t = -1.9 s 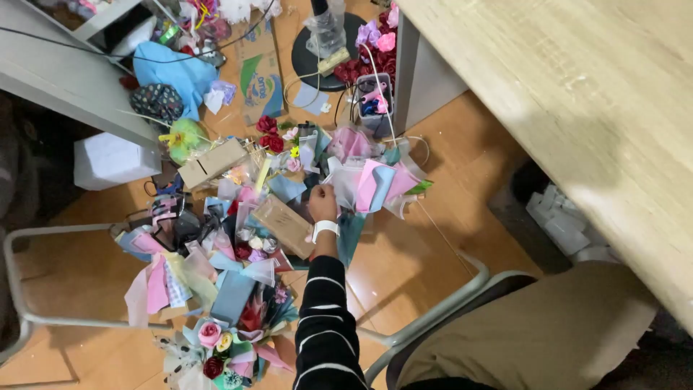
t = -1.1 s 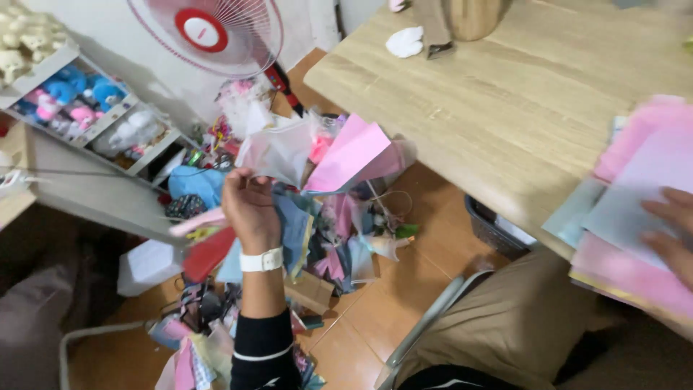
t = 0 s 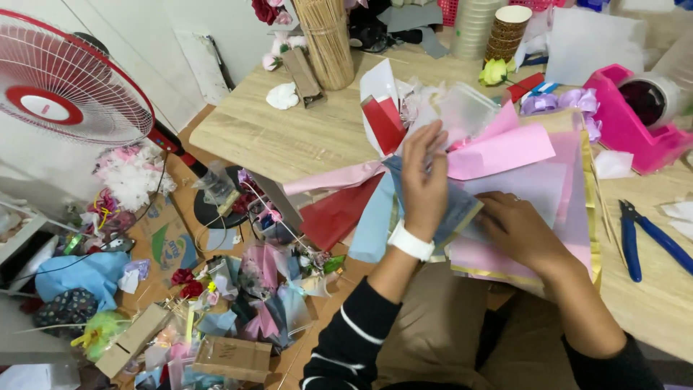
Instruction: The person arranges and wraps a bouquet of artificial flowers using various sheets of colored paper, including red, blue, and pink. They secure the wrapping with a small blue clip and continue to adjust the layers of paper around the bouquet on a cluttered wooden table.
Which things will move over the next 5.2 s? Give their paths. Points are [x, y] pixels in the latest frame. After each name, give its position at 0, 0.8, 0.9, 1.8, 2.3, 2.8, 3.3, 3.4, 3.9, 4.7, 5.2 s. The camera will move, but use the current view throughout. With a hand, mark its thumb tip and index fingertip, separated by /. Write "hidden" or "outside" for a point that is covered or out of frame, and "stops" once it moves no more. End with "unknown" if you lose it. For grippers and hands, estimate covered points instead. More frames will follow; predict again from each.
bundle of multicolored wrapping papers: [401, 165] [409, 172] [410, 174] [448, 147] [480, 142] [512, 154] [516, 163] stops
stack of pink and pastel paper sheets: [531, 206] [534, 199] [536, 199] [612, 229] stops
left hand: [442, 154]/[438, 124] [410, 175]/[383, 177] [410, 182]/[381, 175] [442, 152]/[422, 143] [476, 147]/[451, 135] [499, 154]/[487, 140] [501, 167]/[484, 152] [500, 167]/[484, 154] [496, 169]/[479, 157] [499, 170]/[478, 159] [497, 166]/[505, 153]
right hand: [478, 216]/[469, 206] [485, 220]/[481, 195] [485, 218]/[478, 194] [544, 138]/[533, 131] [497, 148]/[493, 138] [562, 176]/[550, 170] [538, 172]/[538, 162] [523, 174]/[525, 162] [525, 169]/[525, 166] [524, 164]/[526, 167] [545, 162]/[538, 175]

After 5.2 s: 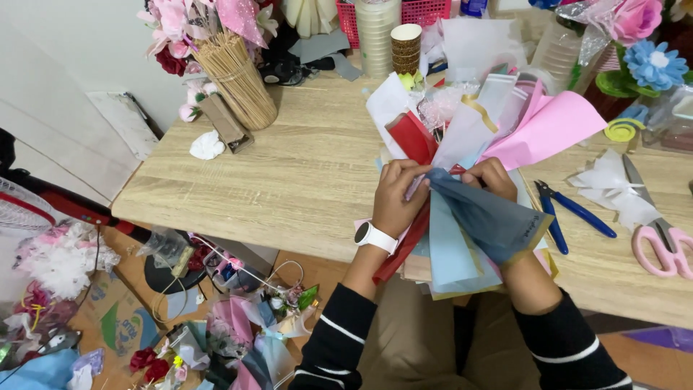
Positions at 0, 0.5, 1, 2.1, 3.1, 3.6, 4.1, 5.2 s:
bundle of multicolored wrapping papers: [442, 175] [440, 178] [441, 175] [454, 171] [453, 173] [390, 165] [328, 175] [323, 182]
stack of pink and pastel paper sheets: [518, 222] [518, 222] [518, 222] [518, 222] [518, 222] [506, 222] [471, 214] [448, 199]
left hand: [428, 181]/[431, 167] [427, 182]/[434, 173] [427, 178]/[426, 174] [444, 175]/[446, 166] [440, 176]/[440, 172] [379, 170]/[380, 168] [320, 179]/[318, 177] [406, 260]/[421, 228]
right hand: [467, 171]/[464, 183] [455, 173]/[466, 173] [451, 175]/[466, 174] [460, 187]/[476, 162] [459, 186]/[477, 165] [486, 211]/[491, 190] [474, 209]/[484, 184] [479, 213]/[481, 193]

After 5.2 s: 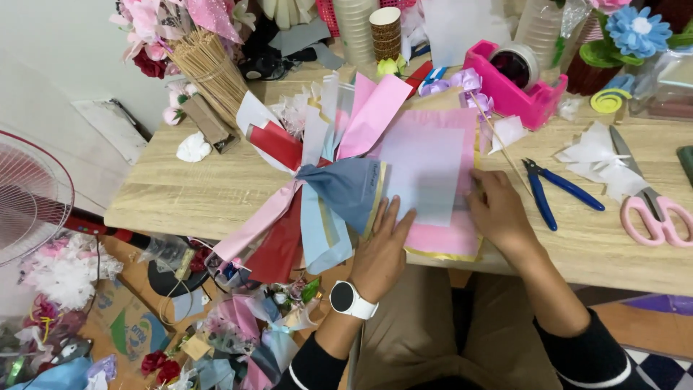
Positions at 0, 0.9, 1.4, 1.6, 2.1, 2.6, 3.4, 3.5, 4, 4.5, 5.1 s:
bundle of multicolored wrapping papers: [310, 174] [310, 174] [310, 174] [310, 174] [310, 174] [310, 172] [379, 138] [401, 149] [407, 154] stops
stack of pink and pastel paper sheets: [428, 182] [422, 178] [426, 172] [422, 173] [425, 174] [425, 176] [445, 178] [461, 180] [465, 189] stops
white translucent paper scraps: [598, 159] [598, 159] [582, 154] [588, 111] stops
thin wooden skewer: [502, 146] [466, 173] [474, 184] [474, 184] [474, 184] hidden hidden hidden hidden hidden hidden
left hand: [399, 246]/[413, 214] [435, 256]/[434, 214] [449, 258]/[440, 218] [448, 256]/[438, 217] [450, 260]/[438, 218] [305, 160]/[275, 170] [371, 139]/[368, 134] [390, 150]/[386, 146] [400, 167]/[389, 155] stops
right hand: [470, 194]/[471, 173] [469, 179]/[463, 168] [586, 180]/[579, 156] [609, 119]/[595, 106] [494, 191]/[479, 169] [403, 187]/[411, 177] [409, 175]/[401, 160] [422, 180]/[419, 164] [428, 177]/[419, 147] [429, 179]/[417, 183] [424, 167]/[425, 165]

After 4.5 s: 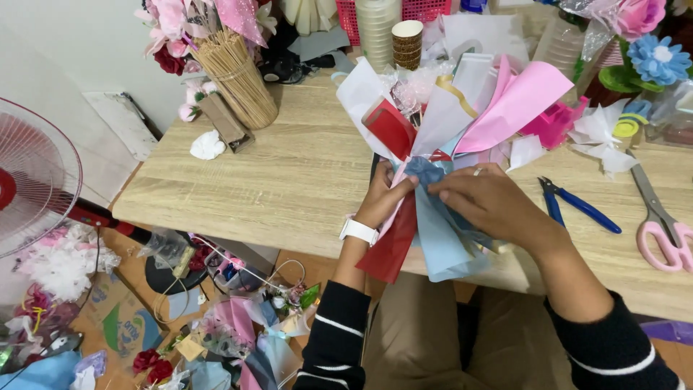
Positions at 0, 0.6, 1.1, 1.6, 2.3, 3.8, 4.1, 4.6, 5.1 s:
bundle of multicolored wrapping papers: [422, 169] [422, 170] [420, 172] [422, 172] [427, 175] [432, 181] [436, 180] [431, 181] [428, 183]
blue-handled wire cutters: [567, 204] [567, 204] [567, 204] [567, 204] [567, 204] [564, 221] [566, 223] [656, 204] [656, 204]
left hand: [413, 178]/[398, 165] [416, 180]/[400, 166] [419, 183]/[402, 168] [421, 180]/[398, 168] [421, 182]/[423, 177] [419, 184]/[426, 174] [417, 183]/[421, 181] [416, 183]/[419, 181] [416, 186]/[418, 185]
right hand: [444, 192]/[431, 195] [437, 180]/[438, 179] [426, 172]/[429, 170] [433, 173]/[431, 172] [432, 179]/[432, 185] [551, 204]/[555, 200] [547, 217]/[565, 195] [564, 165]/[557, 160] [432, 189]/[437, 183]

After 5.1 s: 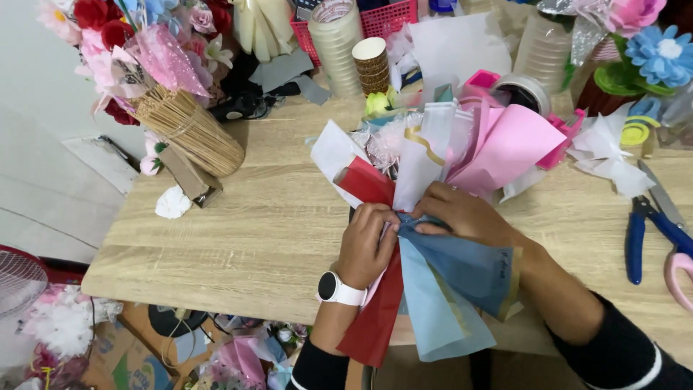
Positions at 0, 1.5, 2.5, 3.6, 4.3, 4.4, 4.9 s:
bundle of multicolored wrapping papers: [407, 221] [422, 216] [427, 216] [426, 216] [422, 220] [418, 220] [411, 220]
left hand: [395, 225]/[396, 225] [412, 222]/[413, 219] [416, 221]/[414, 217] [418, 221]/[415, 224] [413, 225]/[414, 222] [411, 227]/[413, 217] [402, 220]/[405, 212]
right hand: [412, 228]/[418, 220] [426, 232]/[422, 203] [432, 240]/[437, 214] [435, 235]/[419, 200] [428, 237]/[412, 212] [426, 238]/[415, 215] [411, 228]/[416, 221]

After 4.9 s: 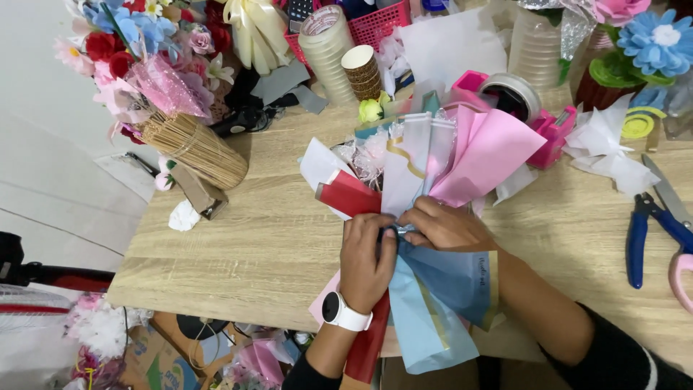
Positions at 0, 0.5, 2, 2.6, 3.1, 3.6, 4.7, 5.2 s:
left hand: [392, 231]/[394, 223] [392, 238]/[393, 232] [390, 220]/[388, 222] [394, 218]/[392, 219] [394, 219]/[391, 219] [396, 214]/[393, 217] [409, 245]/[400, 224] [411, 246]/[401, 221]

